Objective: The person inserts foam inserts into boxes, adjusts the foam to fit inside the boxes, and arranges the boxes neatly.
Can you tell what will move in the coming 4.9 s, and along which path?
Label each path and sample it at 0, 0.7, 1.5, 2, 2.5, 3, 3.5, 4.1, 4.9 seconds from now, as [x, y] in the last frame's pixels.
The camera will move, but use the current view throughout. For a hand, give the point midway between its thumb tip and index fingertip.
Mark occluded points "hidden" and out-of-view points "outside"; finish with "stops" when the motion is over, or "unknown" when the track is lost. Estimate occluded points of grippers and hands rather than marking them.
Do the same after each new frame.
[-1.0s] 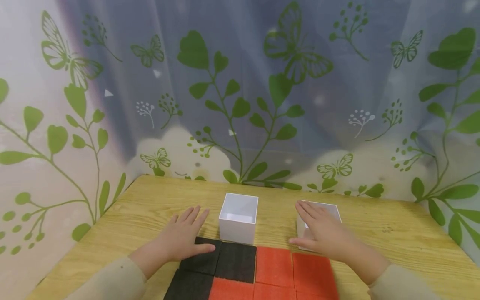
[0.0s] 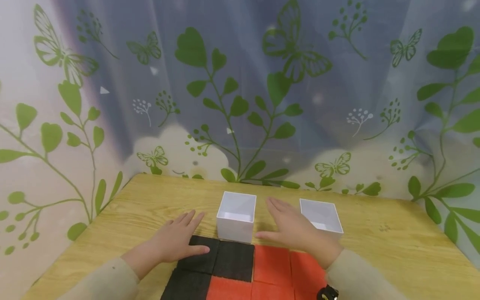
black square foam insert: [199, 256] [199, 256] [199, 256] [199, 256] [199, 256] [204, 255] [203, 254] [202, 250] [201, 236]
left hand: [209, 226] [209, 229] [210, 242] [209, 245] [209, 251] [208, 255] [207, 253] [207, 253] [200, 235]
right hand: [260, 213] [250, 204] stops

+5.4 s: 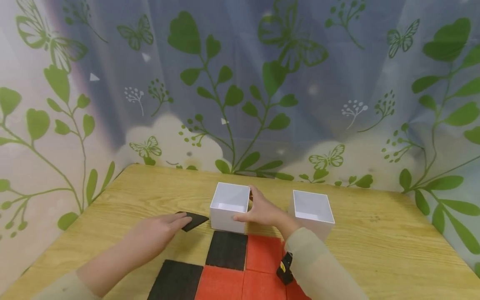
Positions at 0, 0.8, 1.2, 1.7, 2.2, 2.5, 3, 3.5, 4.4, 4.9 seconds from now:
black square foam insert: [191, 221] [202, 208] [211, 210] [218, 203] [230, 197] stops
left hand: [187, 221] [201, 212] [215, 213] [226, 208] [237, 203] [237, 203] [238, 203] [232, 188] [236, 192] [229, 190]

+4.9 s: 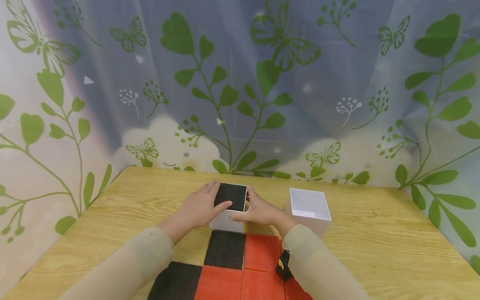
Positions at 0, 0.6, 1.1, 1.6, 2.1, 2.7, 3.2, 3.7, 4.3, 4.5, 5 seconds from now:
left hand: [226, 190] [227, 192] [246, 219] [243, 218] [233, 204] unknown

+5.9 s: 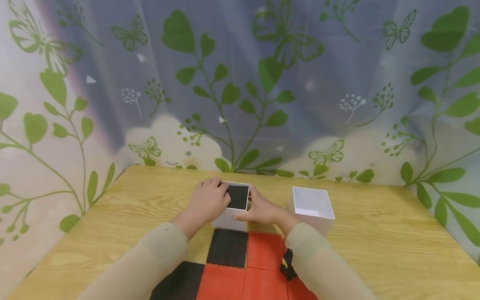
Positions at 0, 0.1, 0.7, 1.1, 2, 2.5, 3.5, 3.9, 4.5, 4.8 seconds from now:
left hand: [229, 187] [227, 187] [217, 198] [224, 194] [246, 196] [243, 204] [241, 209] [227, 209] [220, 213] [214, 223]

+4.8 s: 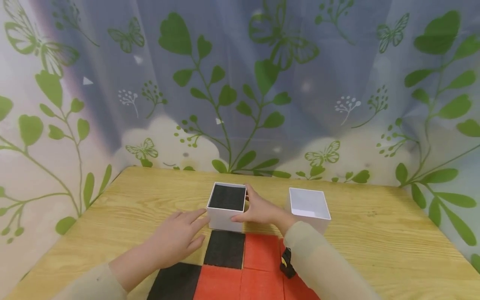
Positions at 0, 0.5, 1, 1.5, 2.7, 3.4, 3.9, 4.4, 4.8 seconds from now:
black square foam insert: [175, 283] [175, 283] [175, 283] [175, 283] [177, 279] [175, 263] [197, 243] [211, 222] [223, 214]
left hand: [211, 224] [198, 247] [191, 277] [191, 280] [189, 281] [191, 259] [207, 240] [218, 222] [228, 214]

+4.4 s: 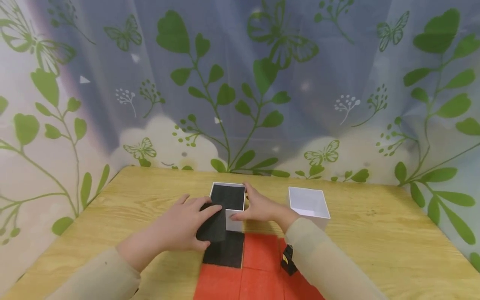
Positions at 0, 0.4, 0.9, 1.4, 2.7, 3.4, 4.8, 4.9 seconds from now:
black square foam insert: [210, 223] [223, 214] [227, 208] [227, 204] [227, 202] stops
left hand: [218, 223] [228, 214] [233, 212] [231, 212] [232, 211] [233, 222] [227, 208] [227, 210]

